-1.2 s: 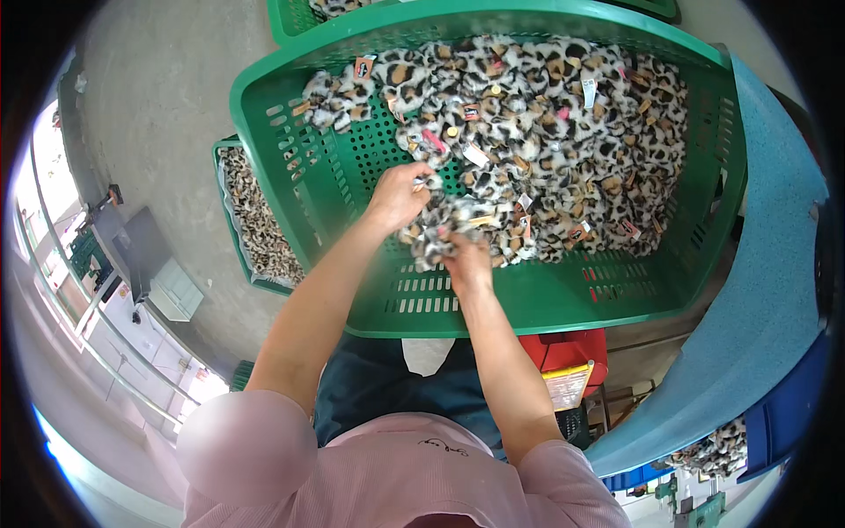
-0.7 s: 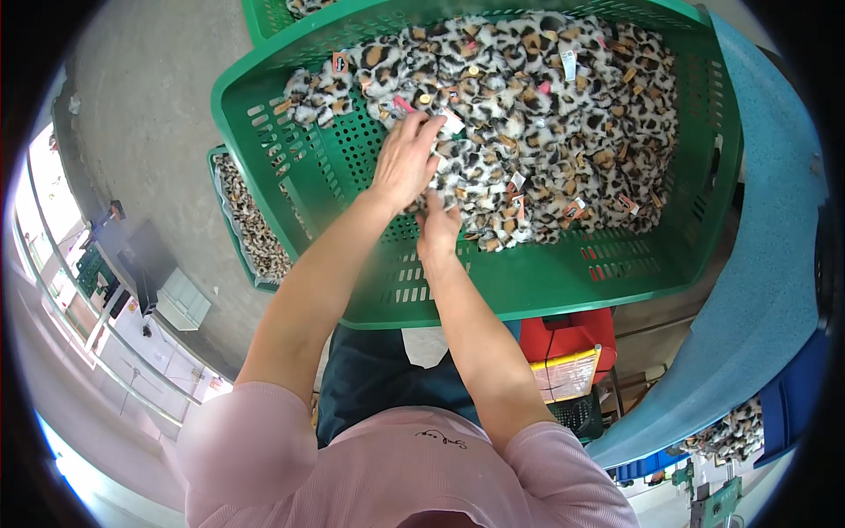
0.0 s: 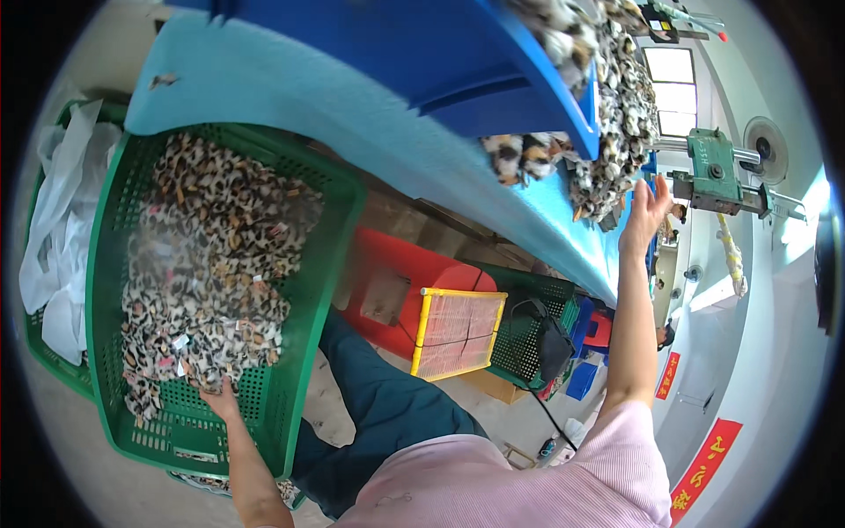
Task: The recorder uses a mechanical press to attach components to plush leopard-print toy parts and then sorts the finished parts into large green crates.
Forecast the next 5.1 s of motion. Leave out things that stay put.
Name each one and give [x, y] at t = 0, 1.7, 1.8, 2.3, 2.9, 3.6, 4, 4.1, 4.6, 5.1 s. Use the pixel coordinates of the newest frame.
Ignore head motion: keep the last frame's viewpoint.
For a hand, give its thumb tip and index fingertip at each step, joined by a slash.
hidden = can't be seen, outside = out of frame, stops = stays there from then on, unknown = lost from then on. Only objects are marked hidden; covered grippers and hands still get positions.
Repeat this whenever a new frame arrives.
bunch of leopard-print plush parts: hidden [270, 370] [270, 366] [224, 370] [189, 389] [200, 392] [212, 383] [219, 381] [222, 392] [200, 402]
left hand: [223, 375]/[198, 382] [236, 386]/[235, 379] [244, 387]/[242, 381] [265, 381]/[251, 374] [180, 404]/[167, 389] [206, 410]/[190, 408] [244, 406]/[233, 404] [254, 414]/[245, 414] [252, 408]/[250, 407] [195, 411]/[173, 403]
right hand: [640, 181]/[659, 175] [271, 349]/[266, 333] [270, 346]/[266, 327] [203, 363]/[203, 359] [183, 367]/[188, 364] [198, 379]/[216, 370] [213, 377]/[218, 376] [221, 377]/[226, 377] [233, 400]/[234, 385] [218, 395]/[199, 387]

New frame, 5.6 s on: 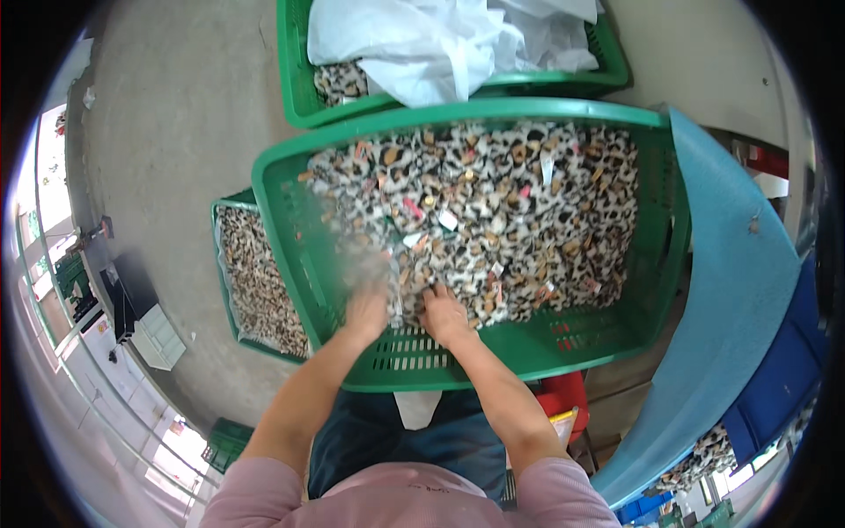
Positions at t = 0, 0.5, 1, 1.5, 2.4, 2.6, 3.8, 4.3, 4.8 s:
white liner sheet: [403, 46] [410, 42] [462, 98] [570, 148] [515, 267] [524, 273] [491, 262] [503, 237] [497, 243]
left hand: [381, 306]/[378, 276] [382, 289]/[379, 253] outside [105, 297]/[99, 274] [399, 354]/[408, 317] [438, 325]/[450, 277] [328, 224]/[325, 219] [423, 229]/[417, 191] [399, 227]/[385, 192]
right hand: [420, 311]/[422, 290] [467, 45]/[478, 43] unknown

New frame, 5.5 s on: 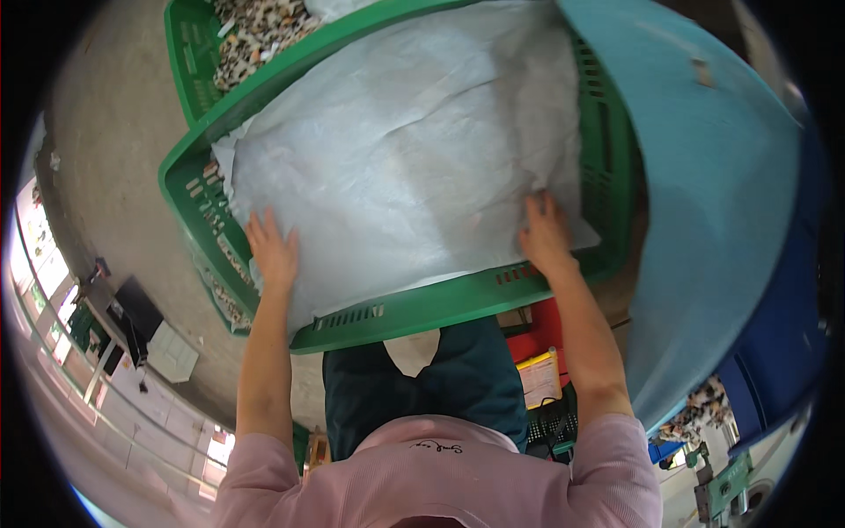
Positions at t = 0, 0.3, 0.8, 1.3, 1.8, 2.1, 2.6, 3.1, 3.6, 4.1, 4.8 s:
white liner sheet: [409, 165] [431, 278] stops
bunch of leopard-print plush parts: hidden hidden [752, 426] [765, 369] [753, 349] [767, 372] hidden [499, 260] [508, 254] stops
bunch of leopard-print plush parts: hidden hidden hidden hidden hidden hidden hidden hidden [741, 399] [737, 350] [761, 400]
left hand: [295, 228]/[274, 202] [364, 313]/[351, 283] [609, 450]/[658, 438] [758, 380]/[788, 352] [750, 357]/[760, 348] [767, 374]/[774, 372] unknown
right hand: [528, 231]/[535, 201] [517, 307]/[518, 282] [705, 441]/[719, 450] [735, 393]/[746, 374] [742, 361]/[753, 354] [758, 383]/[767, 381] [751, 443]/[767, 448] [527, 395]/[608, 347] [704, 427]/[717, 435] [712, 374]/[746, 366] [761, 438]/[768, 412]

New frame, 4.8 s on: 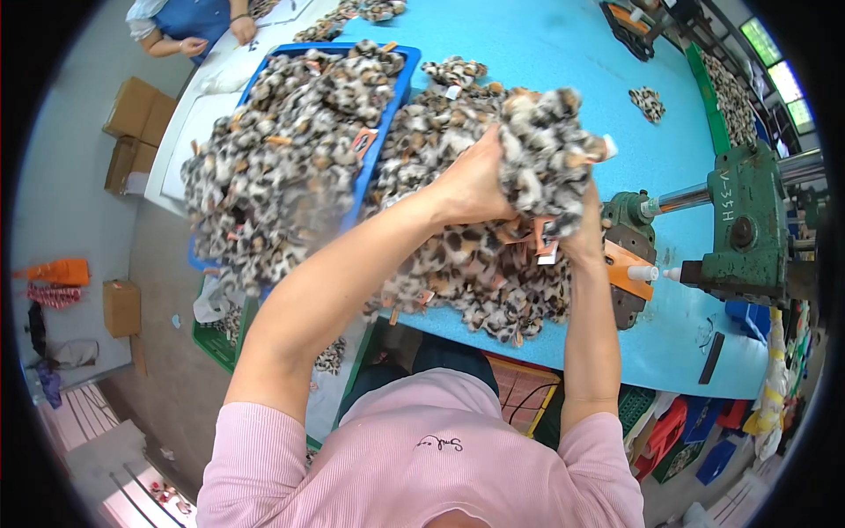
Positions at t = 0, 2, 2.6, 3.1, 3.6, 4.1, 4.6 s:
bunch of leopard-print plush parts: [548, 158] [317, 344] [317, 344] [317, 344] hidden hidden hidden
leopard-print plush part: hidden hidden hidden [321, 288] [327, 293] [312, 273] [312, 273]
leopard-print plush part: hidden hidden hidden [287, 309] [294, 308] [291, 268] [295, 268]
leopard-print plush part: hidden [344, 318] [344, 318] [344, 318] [344, 318] [344, 318] [349, 295]
left hand: [526, 216]/[527, 133] [389, 455]/[387, 450] [382, 440]/[374, 431] [288, 318]/[285, 308] [284, 316]/[279, 307] [291, 267]/[281, 258] [318, 304]/[318, 296]
right hand: [580, 162]/[548, 148] [403, 362]/[402, 358] [413, 372]/[407, 366] [324, 288]/[327, 287] [329, 286]/[331, 281] [340, 308]/[335, 296] [360, 287]/[357, 281]

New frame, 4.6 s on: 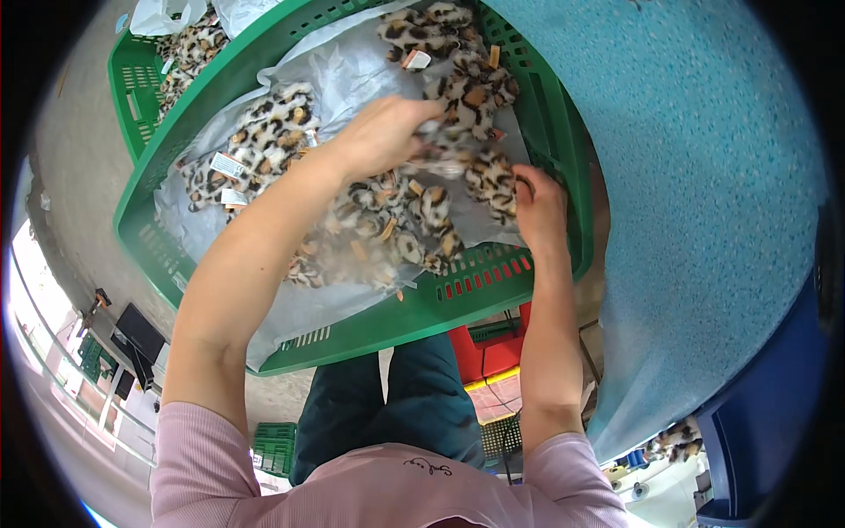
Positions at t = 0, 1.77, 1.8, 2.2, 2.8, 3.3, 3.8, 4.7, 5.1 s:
leopard-print plush part: [491, 182] [505, 196] [503, 194] [506, 194] [506, 194] [506, 194] [506, 194] [506, 194] hidden
leopard-print plush part: hidden [370, 178] [366, 178] [337, 187] [374, 95] [351, 86] stops
left hand: [415, 143]/[428, 127] [346, 171]/[344, 140] [343, 172]/[341, 145] [316, 212]/[345, 157] [348, 54]/[373, 26] [318, 144]/[306, 122] [397, 165]/[409, 143] [358, 254]/[367, 229] [260, 178]/[235, 150]
right hand: [517, 183]/[516, 168] [514, 219]/[522, 211] [513, 220]/[523, 212] [360, 219]/[371, 163] [395, 114]/[415, 91] [387, 205]/[398, 176] [436, 225]/[433, 212] [416, 245]/[429, 237] [473, 216]/[475, 214]

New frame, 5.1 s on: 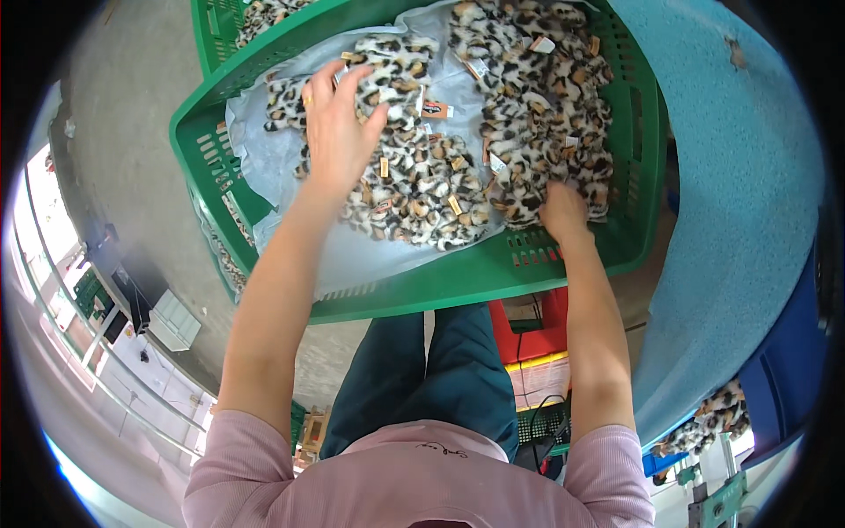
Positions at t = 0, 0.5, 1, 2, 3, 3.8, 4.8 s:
leopard-print plush part: [393, 63] [373, 71] [403, 49] [422, 48] stops
leopard-print plush part: hidden hidden [373, 138] [368, 124] [461, 174] [457, 159] hidden
leopard-print plush part: [288, 103] [288, 103] [288, 103] [288, 103] [288, 103] [288, 103] [315, 118]
left hand: [381, 105]/[368, 70] [371, 146]/[358, 104] [370, 89]/[364, 74] [330, 136]/[346, 104] [451, 136]/[461, 129] [434, 129]/[452, 115] [314, 112]/[288, 90]
right hand: [549, 201]/[550, 200] [398, 75]/[406, 49] [426, 34]/[426, 14] [434, 120]/[452, 131] [479, 204]/[483, 191] [474, 178]/[479, 159] [337, 145]/[343, 105]

